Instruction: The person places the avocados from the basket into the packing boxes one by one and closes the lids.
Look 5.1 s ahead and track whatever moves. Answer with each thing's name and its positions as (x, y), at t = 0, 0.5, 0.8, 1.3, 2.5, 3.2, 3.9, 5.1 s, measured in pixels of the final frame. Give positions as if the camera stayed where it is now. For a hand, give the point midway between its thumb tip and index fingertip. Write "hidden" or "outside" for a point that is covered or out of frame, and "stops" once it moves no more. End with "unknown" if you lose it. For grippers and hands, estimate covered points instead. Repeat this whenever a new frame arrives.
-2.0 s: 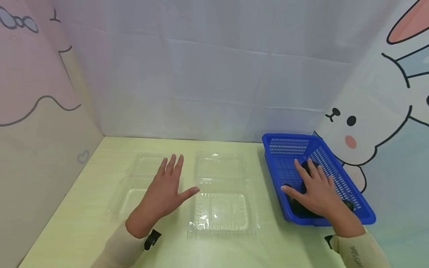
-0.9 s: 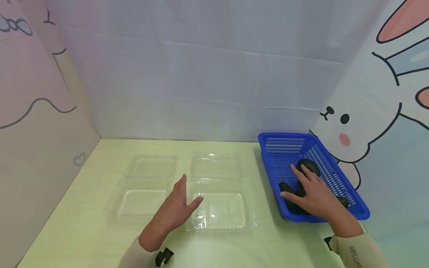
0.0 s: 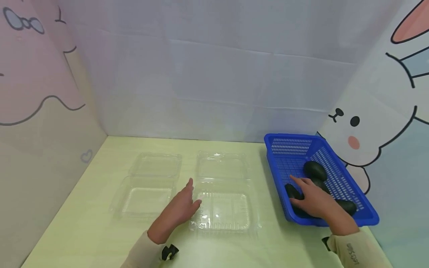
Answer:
dark green avocado: (294, 194) (294, 194) (293, 195) (294, 196) (287, 170) (262, 172) (248, 178) (234, 194)
right hand: (288, 188) (287, 192) (285, 194) (286, 195) (278, 169) (255, 171) (240, 179) (227, 197)

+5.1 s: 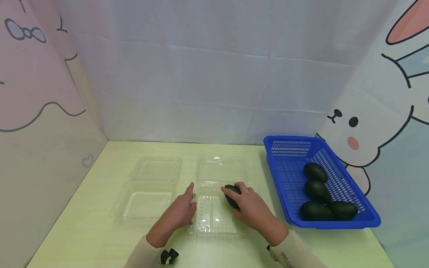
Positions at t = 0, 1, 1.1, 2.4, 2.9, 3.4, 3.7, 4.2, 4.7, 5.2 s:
left hand: (192, 192) (192, 192) (192, 191) (194, 188) (194, 188) (194, 186) stops
right hand: (227, 199) (228, 200) (229, 201) (288, 173) (301, 174) (305, 181) (304, 183) (304, 185) stops

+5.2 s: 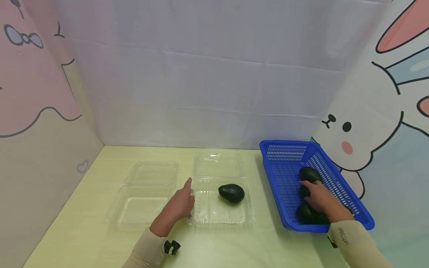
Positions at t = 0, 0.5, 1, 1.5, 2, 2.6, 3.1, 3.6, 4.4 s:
dark green avocado: (310, 194) (311, 193) (308, 183) (299, 175) (285, 171) (256, 175) (237, 189) (229, 201) (230, 208)
right hand: (302, 190) (303, 190) (299, 181) (291, 173) (277, 171) (250, 176) (230, 192) (222, 206) (223, 212)

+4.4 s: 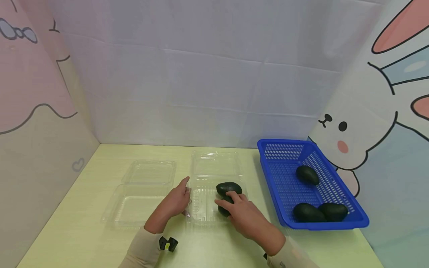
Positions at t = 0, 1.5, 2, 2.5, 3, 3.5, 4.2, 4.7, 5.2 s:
right hand: (221, 210) (228, 203) (244, 188) (265, 174) (286, 166) (297, 162) (297, 170) (299, 173) (297, 176)

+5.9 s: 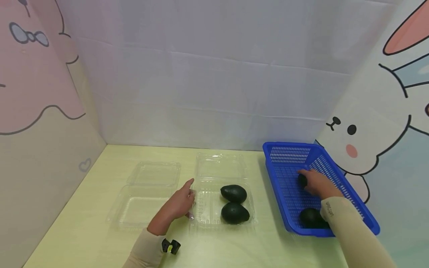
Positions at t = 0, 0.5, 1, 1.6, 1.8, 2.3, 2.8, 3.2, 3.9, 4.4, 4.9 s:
dark green avocado: (308, 181) (304, 170) (292, 157) (268, 158) (259, 160) (238, 170) (222, 184) (216, 192) (215, 193) stops
right hand: (301, 181) (297, 170) (285, 156) (261, 158) (253, 161) (232, 173) (216, 188) (210, 194) (209, 196) (211, 197) (214, 194)

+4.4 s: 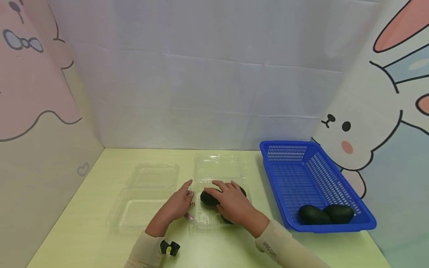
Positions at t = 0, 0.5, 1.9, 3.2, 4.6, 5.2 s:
clear plastic clamshell box: (221, 191) (221, 191) (221, 191) (220, 191) (223, 195) (223, 200)
left hand: (191, 187) (191, 188) (194, 182) (197, 174) (191, 175) (195, 184)
right hand: (210, 198) (213, 195) (230, 173) (236, 170) (249, 174) (256, 185)

